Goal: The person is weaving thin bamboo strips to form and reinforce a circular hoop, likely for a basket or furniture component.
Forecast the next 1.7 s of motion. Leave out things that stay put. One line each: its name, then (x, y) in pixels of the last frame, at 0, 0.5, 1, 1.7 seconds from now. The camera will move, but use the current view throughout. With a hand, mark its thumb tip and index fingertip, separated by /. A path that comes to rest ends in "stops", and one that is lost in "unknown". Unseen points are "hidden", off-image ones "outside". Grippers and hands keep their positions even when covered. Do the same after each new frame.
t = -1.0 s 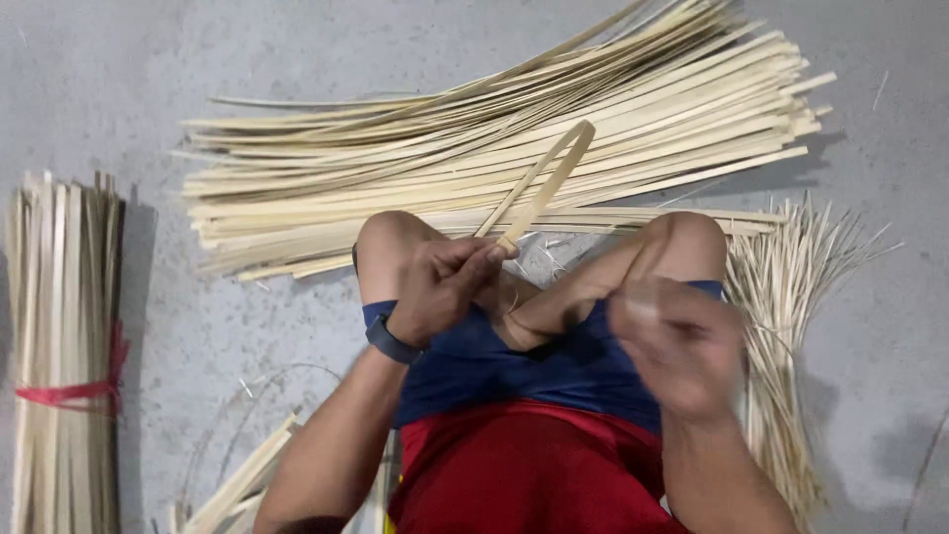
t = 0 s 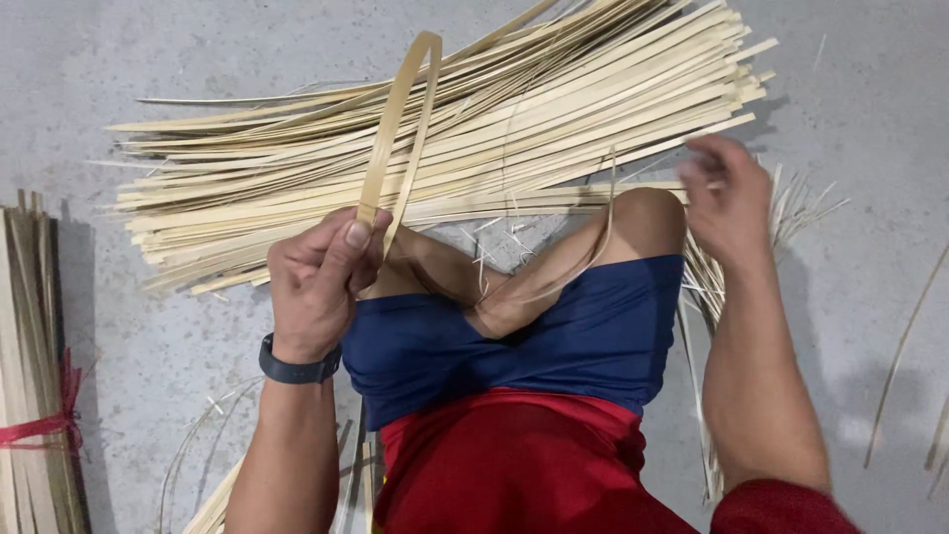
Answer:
bamboo hoop: (400, 145) (346, 160) (416, 143) (440, 176)
thin bamboo binding strip: (590, 258) (582, 246) (469, 228) (451, 245)
left hand: (359, 229)/(382, 217) (296, 253)/(328, 235) (403, 235)/(422, 225) (421, 250)/(438, 251)
right hand: (697, 157)/(688, 153) (594, 161)/(621, 146) (479, 237)/(481, 227) (418, 184)/(427, 194)

